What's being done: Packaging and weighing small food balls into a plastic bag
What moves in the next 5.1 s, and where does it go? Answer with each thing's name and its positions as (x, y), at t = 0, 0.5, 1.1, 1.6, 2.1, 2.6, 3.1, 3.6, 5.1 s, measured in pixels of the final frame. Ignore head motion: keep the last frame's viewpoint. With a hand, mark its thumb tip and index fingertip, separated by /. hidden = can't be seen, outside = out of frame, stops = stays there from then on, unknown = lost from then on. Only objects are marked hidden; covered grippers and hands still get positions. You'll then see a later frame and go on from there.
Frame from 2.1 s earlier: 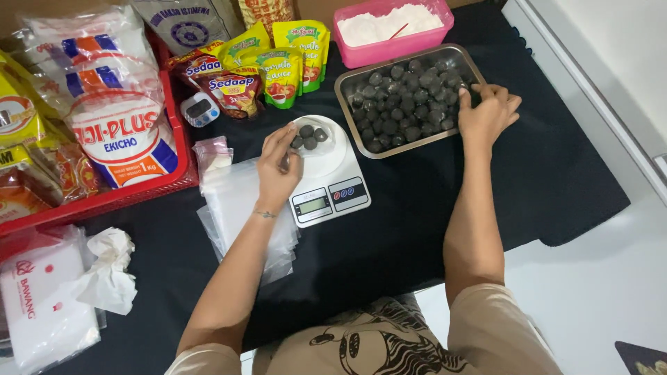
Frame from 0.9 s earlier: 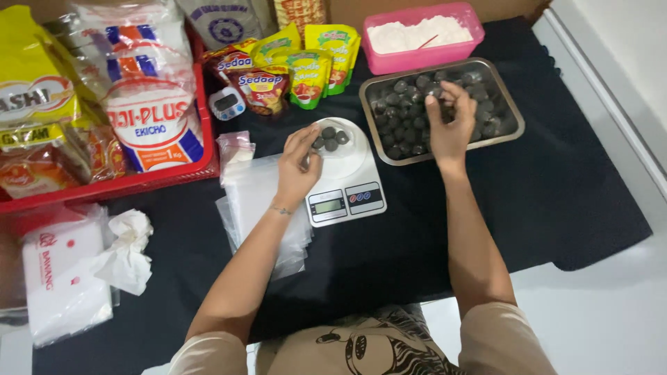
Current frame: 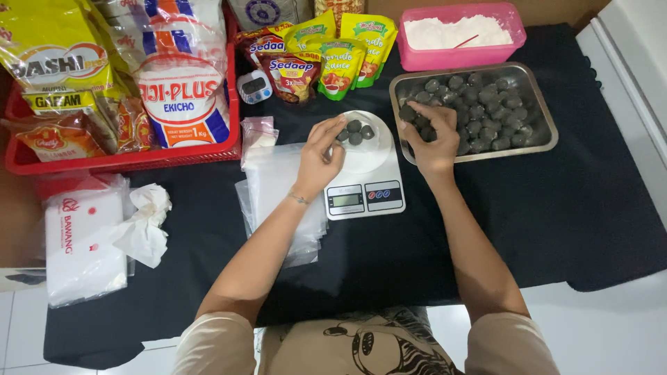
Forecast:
dark food ball: (407, 112) (404, 115) (393, 117) (353, 128) (349, 124) hidden hidden hidden hidden
right hand: (405, 121)/(413, 104) (401, 124)/(408, 105) (394, 126)/(400, 107) (354, 136)/(360, 122) (346, 131)/(351, 116) (349, 125)/(346, 115) (403, 107)/(399, 104) (532, 87)/(527, 86) (502, 114)/(513, 108)

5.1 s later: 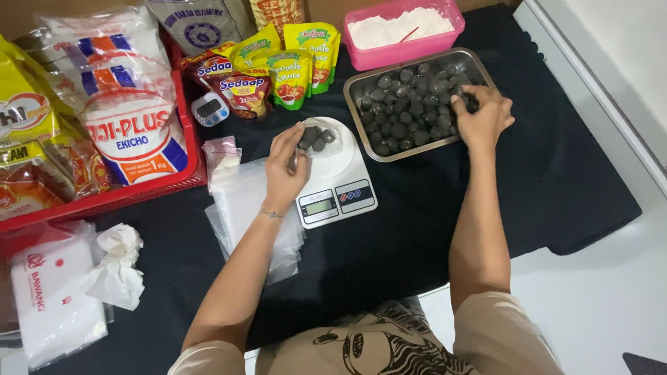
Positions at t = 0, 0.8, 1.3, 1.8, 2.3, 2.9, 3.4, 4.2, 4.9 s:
dark food ball: (469, 102) (397, 90) (359, 113) (354, 115) (349, 119) (345, 123) (324, 136) (318, 131) (317, 130)
right hand: (454, 100)/(463, 93) (398, 99)/(403, 77) (367, 117)/(364, 105) (360, 123)/(358, 105) (356, 126)/(356, 101) (349, 130)/(348, 110) (330, 142)/(323, 125) (319, 138)/(319, 122) (320, 136)/(319, 124)

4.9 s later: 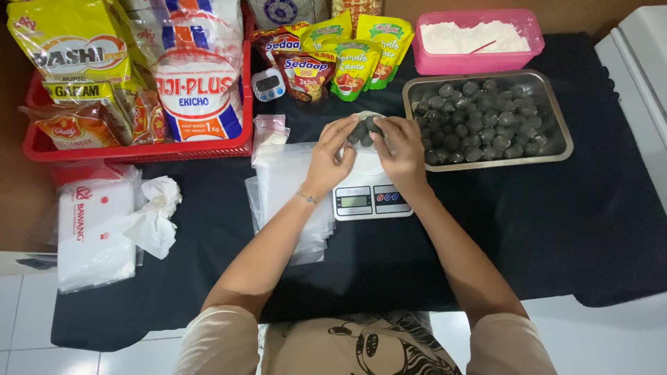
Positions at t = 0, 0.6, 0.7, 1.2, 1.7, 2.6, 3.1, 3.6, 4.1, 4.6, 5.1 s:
left hand: (348, 143)/(359, 120) (348, 142)/(358, 119) (347, 140)/(358, 123) (349, 141)/(347, 132) (350, 137)/(351, 122) (351, 141)/(349, 117) (342, 133)/(342, 125) (344, 129)/(360, 123) (351, 132)/(362, 118) (348, 139)/(362, 125) (353, 145)/(370, 132)
right hand: (374, 132)/(377, 120) (391, 132)/(391, 119) (390, 131)/(391, 117) (394, 122)/(389, 116) (387, 130)/(385, 118) (383, 133)/(385, 117) (386, 132)/(382, 130) (395, 127)/(383, 122) (390, 132)/(377, 128) (386, 135)/(382, 123) (372, 142)/(380, 125)

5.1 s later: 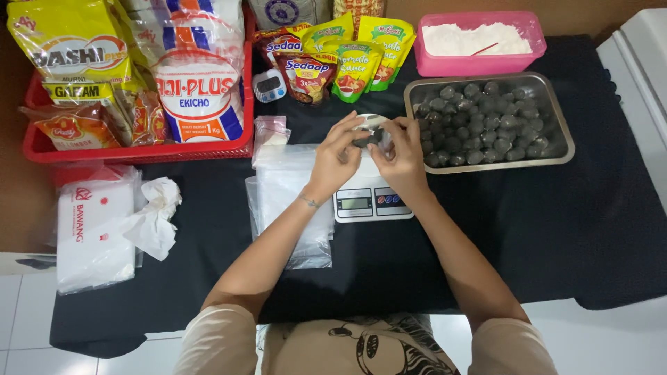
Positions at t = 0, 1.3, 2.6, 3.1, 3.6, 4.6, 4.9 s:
dark food ball: hidden (509, 127) (452, 107) (446, 108) (438, 110) (388, 132) (377, 132)
left hand: (354, 147)/(371, 135) (367, 160)/(364, 119) (366, 158)/(361, 119) (357, 156)/(361, 116) stops
right hand: (372, 144)/(381, 127) (495, 133)/(507, 116) (451, 114)/(460, 99) (445, 117)/(461, 97) (441, 118)/(452, 101) (387, 139)/(398, 123) (374, 138)/(384, 127)

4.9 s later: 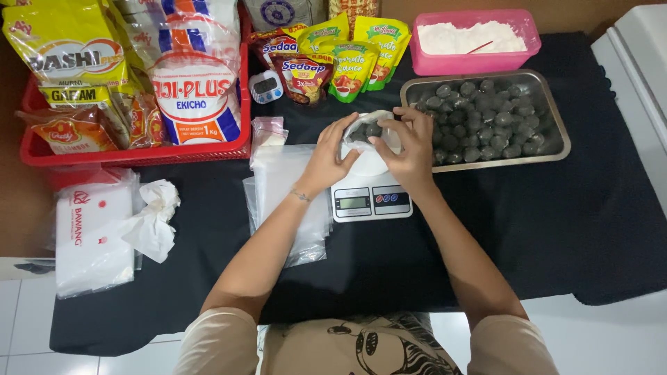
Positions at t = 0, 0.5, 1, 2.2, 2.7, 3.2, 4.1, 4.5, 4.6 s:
dark food ball: hidden hidden hidden hidden (492, 133) (500, 119) (420, 117) stops
left hand: (357, 151)/(356, 116) (357, 152)/(356, 116) (357, 152)/(355, 117) (360, 148)/(357, 114) (358, 148)/(356, 113) (357, 150)/(356, 115) (357, 149)/(352, 113) (357, 148)/(364, 128) (357, 147)/(364, 124)
right hand: (370, 136)/(380, 125) (377, 131)/(380, 123) (427, 116)/(425, 118) (497, 127)/(507, 121) (484, 139)/(492, 130) (487, 121)/(497, 106) (417, 128)/(428, 112) (412, 127)/(425, 107) (412, 128)/(423, 108)

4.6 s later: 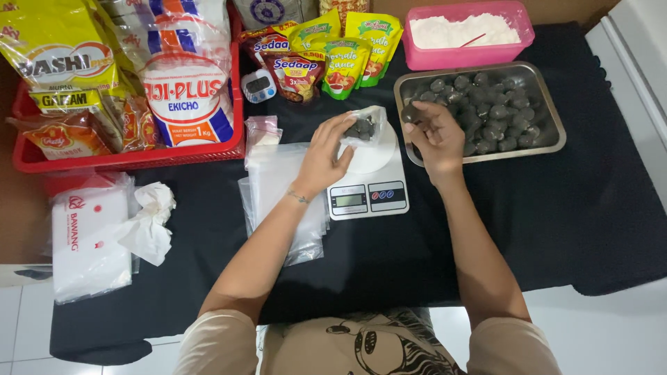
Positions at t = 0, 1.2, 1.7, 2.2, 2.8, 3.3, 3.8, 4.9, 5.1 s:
dark food ball: (410, 114) (392, 120) (366, 127) hidden hidden hidden hidden hidden hidden
left hand: (352, 145)/(358, 122) (352, 145)/(354, 117) (353, 146)/(354, 118) (352, 147)/(354, 118) (352, 146)/(356, 118) (355, 147)/(341, 107) stops
right hand: (406, 124)/(417, 104) (391, 131)/(400, 113) (365, 132)/(367, 119) (359, 128)/(361, 125) (393, 121)/(385, 119) (524, 94)/(508, 92) (538, 121)/(529, 114) (489, 113)/(506, 104) (490, 104)/(508, 89)

